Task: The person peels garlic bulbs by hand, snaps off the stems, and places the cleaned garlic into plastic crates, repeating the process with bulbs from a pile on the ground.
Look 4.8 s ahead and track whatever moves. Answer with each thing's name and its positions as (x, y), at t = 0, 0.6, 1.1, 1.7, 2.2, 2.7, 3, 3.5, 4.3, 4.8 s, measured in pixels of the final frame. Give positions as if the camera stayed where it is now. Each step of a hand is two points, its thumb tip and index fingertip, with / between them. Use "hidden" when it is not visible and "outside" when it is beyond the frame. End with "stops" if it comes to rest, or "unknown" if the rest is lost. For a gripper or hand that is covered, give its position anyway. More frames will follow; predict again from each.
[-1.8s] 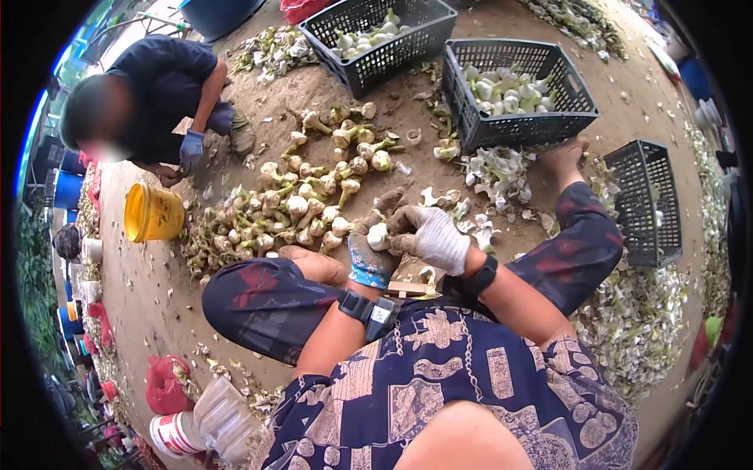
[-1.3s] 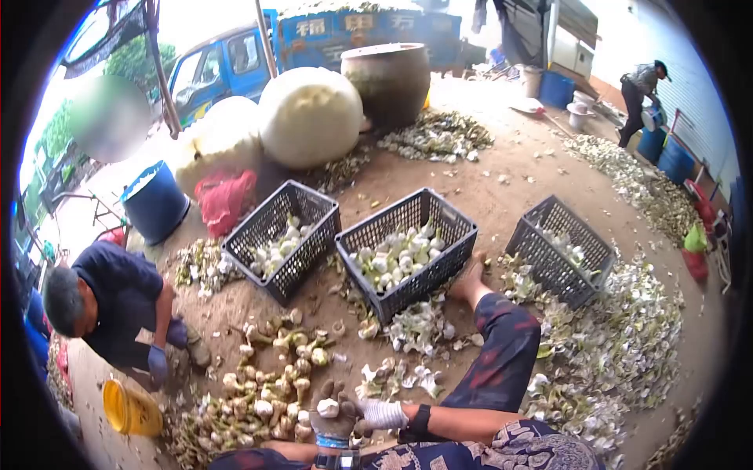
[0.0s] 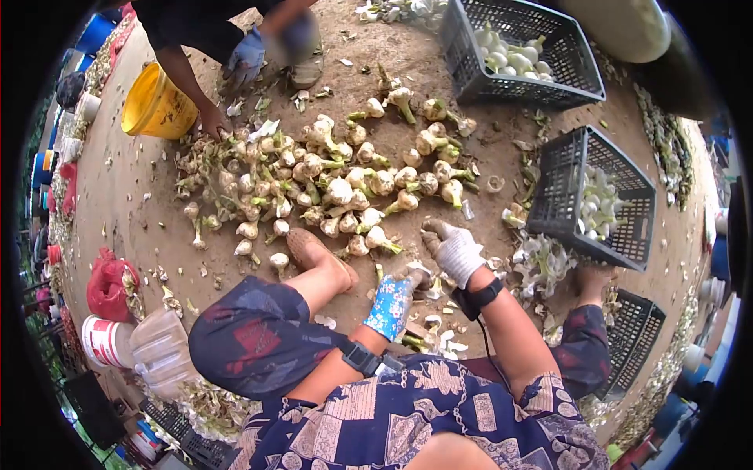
garlic bulb with green stem: (407, 201) (385, 174) (406, 269) (445, 332) (450, 339) (419, 344) (438, 331) (435, 334) (427, 328) (433, 341)
left hand: (420, 274)/(426, 281) (382, 257)/(387, 254) (407, 266)/(412, 253) (445, 353)/(460, 326) (441, 357)/(447, 314) (388, 308)/(434, 323) (439, 322)/(447, 304) (431, 329)/(437, 309) (417, 303)/(434, 311) (440, 327)/(446, 332)
right hand: (426, 235)/(426, 226) (379, 164)/(381, 161) (427, 266)/(421, 254) (468, 337)/(458, 341) (478, 368)/(469, 364) (530, 361)/(514, 343) (449, 358)/(457, 338) (438, 337)/(444, 332) (436, 339)/(432, 317) (384, 255)/(371, 230)

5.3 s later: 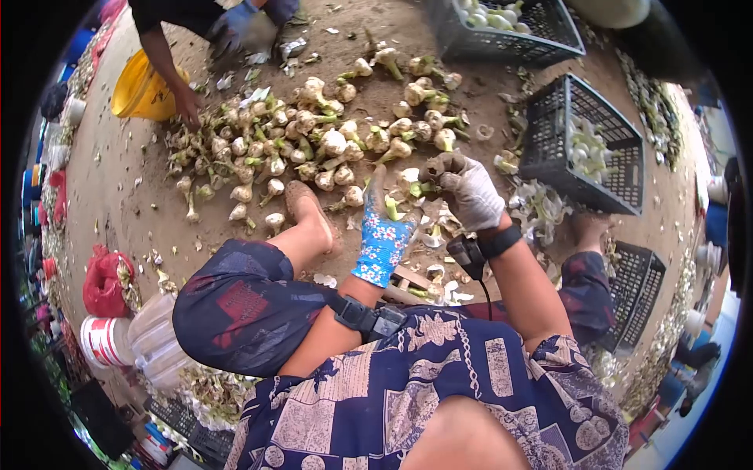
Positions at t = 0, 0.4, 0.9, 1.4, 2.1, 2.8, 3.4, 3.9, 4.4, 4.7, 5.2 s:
garlic bulb with green stem: (400, 226) (434, 262) (447, 294) (434, 287) (438, 283) (441, 286) (437, 295) (534, 275) (666, 327) hidden hidden
garlic bulb with green stem: (433, 174) (450, 235) (465, 263) (455, 248) (461, 248) (450, 245) (462, 271) (452, 257) hidden hidden hidden
left hand: (413, 216)/(382, 170) (471, 266)/(457, 212) (459, 287)/(476, 253) (435, 250)/(453, 235) (448, 261)/(450, 242) (448, 274)/(465, 258) (441, 271)/(464, 256) (488, 240)/(496, 231) (572, 197)/(574, 178) (338, 173)/(346, 187) (372, 182)/(377, 182)
right hand: (439, 180)/(437, 170) (525, 226)/(506, 199) (483, 274)/(471, 281) (481, 292)/(474, 292) (497, 271)/(512, 248) (466, 270)/(468, 268) (505, 278)/(507, 270) (529, 294)/(530, 252) (665, 311)/(666, 299) (552, 239)/(551, 225) (387, 249)/(376, 243)

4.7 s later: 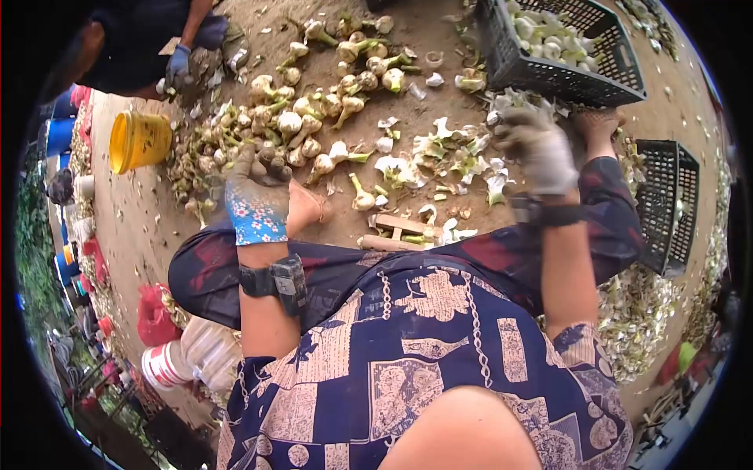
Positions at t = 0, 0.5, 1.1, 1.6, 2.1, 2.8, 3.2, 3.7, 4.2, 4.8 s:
garlic bulb with green stem: hidden hidden (303, 146) (312, 141) (324, 164) (295, 160) (285, 186) (303, 180) (315, 176) (274, 181)
left hand: (244, 147)/(252, 155) (287, 142)/(295, 140) (302, 147)/(305, 142) (320, 147)/(312, 131) (337, 184)/(323, 141) (312, 168)/(293, 136) (264, 167)/(292, 154) (296, 164)/(309, 146) (294, 159)/(309, 147) (256, 165)/(270, 157)
right hand: (511, 133)/(504, 117) (364, 203)/(355, 200) (309, 153)/(302, 146) (322, 139)/(320, 104) (317, 147)/(328, 157) (302, 174)/(298, 165) (314, 185)/(312, 188) (297, 197)/(288, 155) (322, 173)/(316, 159) (417, 201)/(409, 192)

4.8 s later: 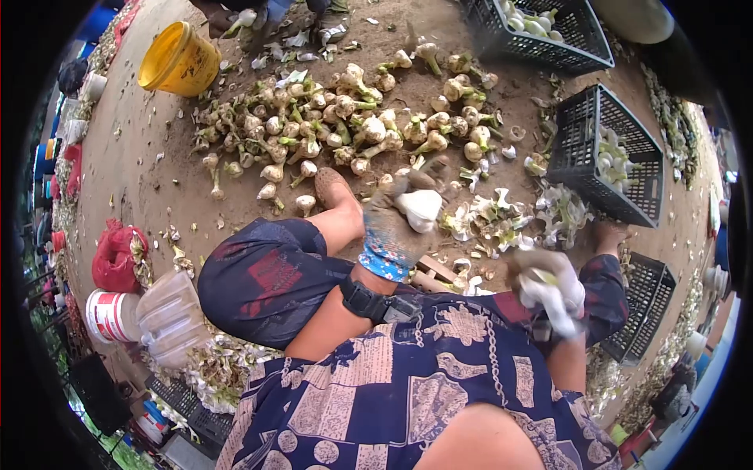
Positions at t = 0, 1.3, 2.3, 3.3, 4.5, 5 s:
garlic bulb with green stem: (420, 208) (432, 221) (487, 265) (491, 265) (479, 247) (470, 216)
garlic bulb with green stem: hidden (430, 177) (521, 238) (508, 233) (498, 230) (689, 213)
left hand: (403, 180)/(426, 182) (435, 192)/(429, 176) (501, 229)/(507, 220) (500, 252)/(512, 247) (494, 228)/(497, 226) (475, 176)/(486, 192)
right hand: (529, 275)/(520, 265) (449, 194)/(448, 153) (548, 256)/(535, 255) (507, 248)/(512, 241) (488, 254)/(497, 213) (663, 224)/(652, 201)

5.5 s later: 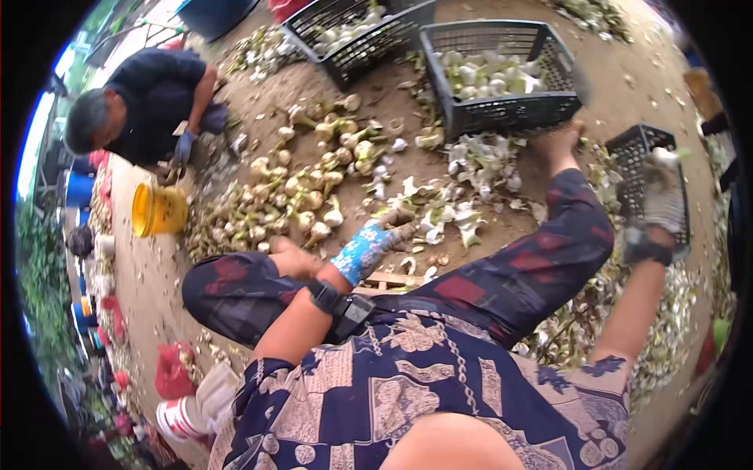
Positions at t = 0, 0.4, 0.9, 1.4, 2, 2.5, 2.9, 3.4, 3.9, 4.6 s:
garlic bulb with green stem: (333, 217) (333, 215) (347, 191) (315, 232) (311, 207) (313, 224) (338, 229) (337, 242) (287, 215) (404, 46)
left hand: (413, 229)/(414, 213) (343, 225)/(321, 216) (360, 204)/(351, 180) (325, 243)/(326, 203) (310, 218)/(323, 192) (301, 202)/(331, 204) (336, 217)/(340, 213) (335, 235)/(348, 220) (265, 201)/(277, 191) (307, 198)/(334, 194)
right hand: (662, 164)/(653, 158) (435, 203)/(430, 188) (365, 184)/(368, 192) (340, 225)/(347, 233) (347, 213)/(341, 218) (393, 222)/(405, 208) (347, 235)/(355, 233) (353, 237)/(357, 236) (364, 315)/(369, 311) (434, 87)/(459, 54)

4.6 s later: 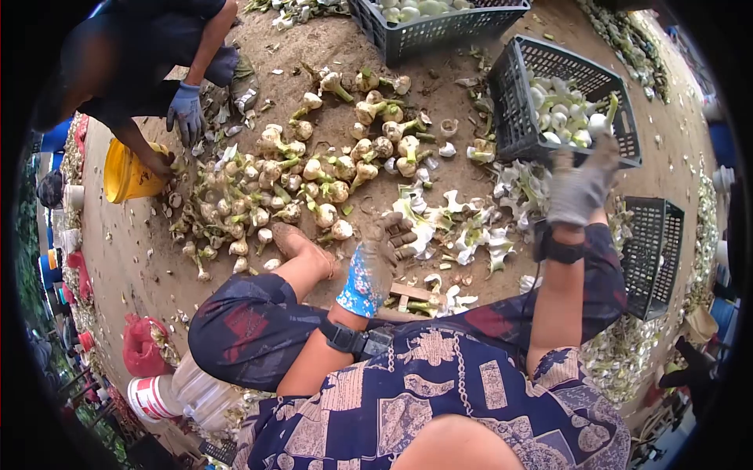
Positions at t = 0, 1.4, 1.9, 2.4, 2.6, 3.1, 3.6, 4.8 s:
garlic bulb with green stem: hidden (399, 297) (422, 305) (377, 291) (382, 288) (378, 232) (595, 143) hidden
left hand: (373, 222)/(400, 216) (363, 264)/(413, 261) (395, 269)/(391, 245) (338, 257)/(359, 265) (358, 244)/(371, 259) (343, 225)/(352, 224) (379, 233)/(391, 228) (427, 290)/(411, 254)
right hand: (561, 144)/(602, 130) (443, 308)/(435, 320) (437, 345)/(431, 318) (464, 289)/(464, 247) (419, 292)/(398, 268) (431, 280)/(432, 230) (535, 141)/(556, 110) (436, 265)/(433, 254)

